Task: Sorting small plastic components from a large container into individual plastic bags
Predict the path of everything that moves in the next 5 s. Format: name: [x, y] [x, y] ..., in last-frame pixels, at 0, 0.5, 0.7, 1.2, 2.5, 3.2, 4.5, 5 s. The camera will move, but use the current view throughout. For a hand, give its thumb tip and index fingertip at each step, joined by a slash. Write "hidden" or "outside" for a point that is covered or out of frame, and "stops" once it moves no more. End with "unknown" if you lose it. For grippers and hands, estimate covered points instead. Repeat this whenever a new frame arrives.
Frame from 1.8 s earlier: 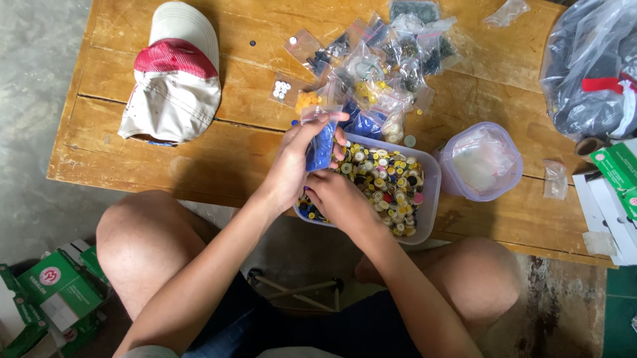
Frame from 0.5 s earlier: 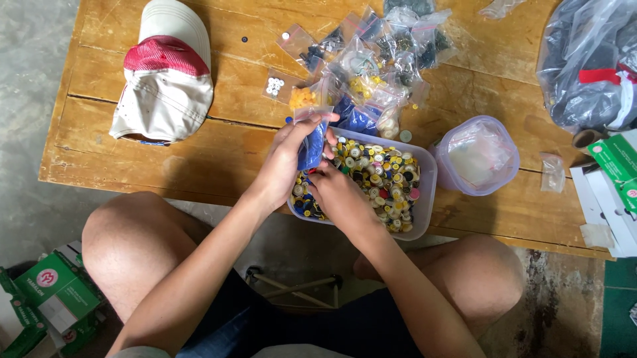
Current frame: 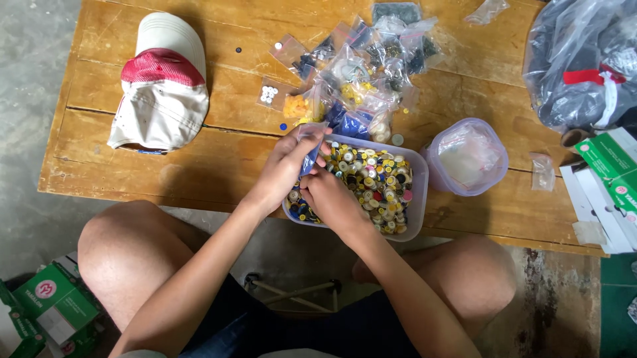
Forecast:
small zip bag of blue buttons: [311, 151] [306, 147] [307, 149] [321, 155] [326, 159] [333, 169] [309, 150] [310, 145]
blue button: hidden hidden [344, 160] [346, 162] [355, 158] [361, 166] hidden hidden
left hand: [318, 134]/[332, 133] [312, 132]/[325, 128] [323, 147]/[331, 131] [341, 164]/[346, 141] [345, 158]/[348, 150] [352, 180]/[351, 158] [304, 130]/[324, 133] [317, 132]/[326, 135]
right hand: [301, 193]/[304, 191] [318, 173]/[314, 169] [349, 163]/[347, 159] [351, 166]/[349, 158] [361, 162]/[359, 150] [359, 171]/[344, 154] [333, 175]/[335, 157] [321, 182]/[335, 166]

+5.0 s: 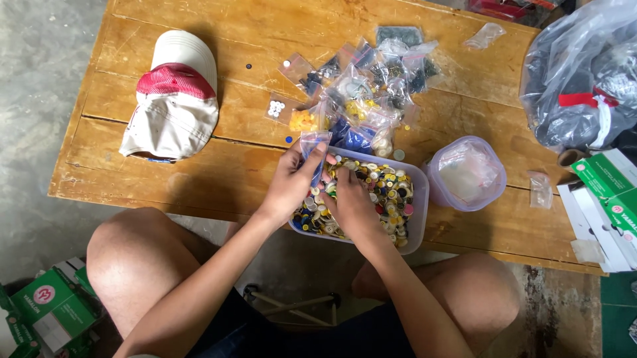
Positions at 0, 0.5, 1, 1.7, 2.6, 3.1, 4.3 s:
left hand: [323, 145]/[331, 148] [310, 135]/[329, 149] [308, 134]/[331, 152] [304, 137]/[321, 142] [293, 129]/[317, 142] [298, 128]/[320, 142] [298, 130]/[320, 143]
right hand: [324, 194]/[339, 179] [337, 188]/[341, 180] [354, 187]/[353, 179] [355, 190]/[353, 175] [346, 173]/[345, 171] [328, 187]/[321, 182] [325, 181]/[321, 174]

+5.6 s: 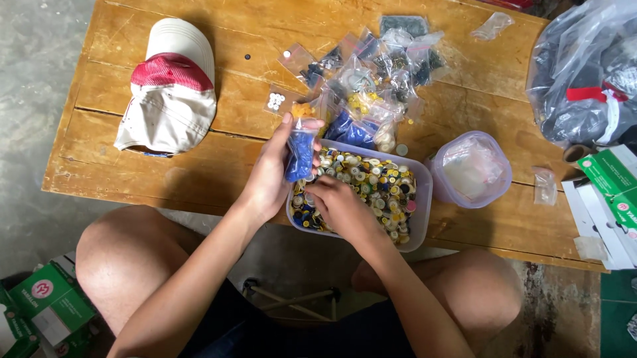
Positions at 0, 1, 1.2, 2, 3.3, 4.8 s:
small zip bag of blue buttons: [301, 151] [316, 154] [315, 155] [301, 154] [308, 155] [317, 157]
left hand: [287, 117]/[324, 125] [307, 118]/[340, 129] [306, 120]/[337, 130] [290, 117]/[325, 127] [295, 119]/[331, 130] [296, 122]/[348, 123]
right hand: [314, 196]/[305, 193] [313, 195]/[307, 191] [308, 197]/[303, 191] [320, 187]/[314, 181] [316, 191]/[314, 189] [312, 200]/[311, 194]

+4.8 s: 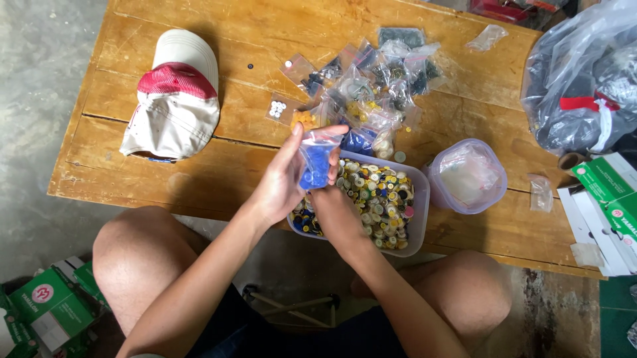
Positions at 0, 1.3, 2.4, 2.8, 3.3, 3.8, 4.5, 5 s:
small zip bag of blue buttons: [317, 161] [334, 172] [331, 173] [309, 151] [311, 154] [313, 155] [316, 156] [336, 173]
left hand: [297, 128]/[347, 129] [351, 182]/[354, 156] [340, 161]/[344, 170] [314, 138]/[318, 139] [315, 139]/[319, 139] [316, 140]/[320, 141] [302, 135]/[324, 150] [342, 167]/[356, 159]
right hand: [312, 204]/[311, 198] [361, 165]/[354, 155] [374, 164]/[366, 155] [317, 193]/[317, 196] [324, 189]/[324, 188] [324, 191]/[325, 192] [333, 184]/[333, 181] [360, 169]/[361, 165]

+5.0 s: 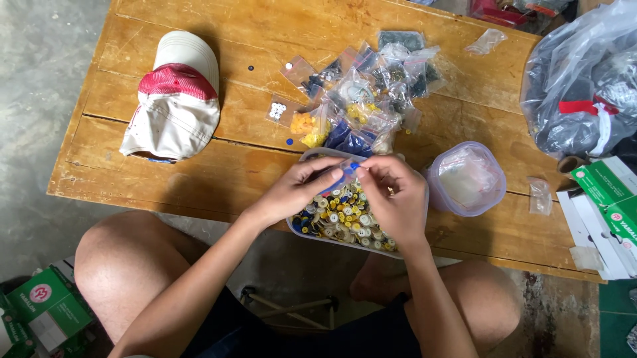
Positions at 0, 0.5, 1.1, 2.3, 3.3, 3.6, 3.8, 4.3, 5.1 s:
small zip bag of blue buttons: [335, 174] [336, 174] [308, 133] [308, 141] [316, 164] [317, 160] [316, 161] [320, 166] [326, 176]
blue button: hidden hidden hidden hidden [354, 161] [342, 167] [340, 169] [345, 168] hidden
left hand: [341, 169]/[355, 160] [342, 167]/[353, 156] [319, 152]/[318, 138] [322, 151]/[318, 146] [333, 171]/[326, 161] [334, 171]/[335, 156] [333, 172]/[337, 158] [333, 175]/[339, 163] [334, 187]/[342, 159]
right hand: [360, 171]/[361, 166] [356, 172]/[359, 168] [317, 198]/[309, 193] [325, 194]/[326, 190] [360, 170]/[357, 160] [345, 176]/[341, 166] [347, 176]/[343, 163] [352, 171]/[350, 162] [344, 176]/[336, 167]

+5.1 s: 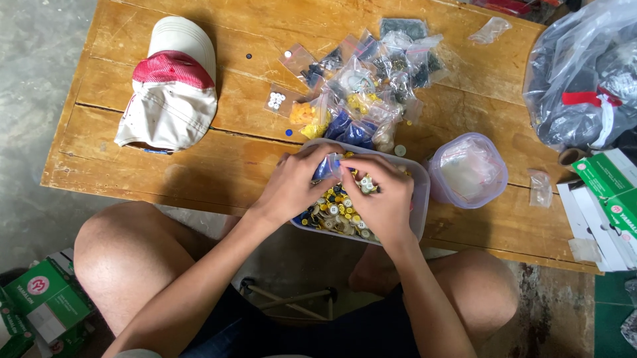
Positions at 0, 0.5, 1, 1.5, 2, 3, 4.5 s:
small zip bag of blue buttons: [327, 167] [302, 143] [306, 136] [299, 136] [306, 139] stops
left hand: [336, 178]/[344, 149] [313, 130]/[304, 124] [315, 128]/[317, 123] [307, 123]/[306, 121] [309, 125]/[320, 130] [315, 130]/[321, 133] [315, 129]/[320, 131]
right hand: [346, 167]/[338, 158] [338, 197]/[337, 187] [324, 180]/[320, 171] [318, 183]/[310, 176] [336, 182]/[325, 174] [311, 186]/[313, 183] [316, 180]/[313, 176]

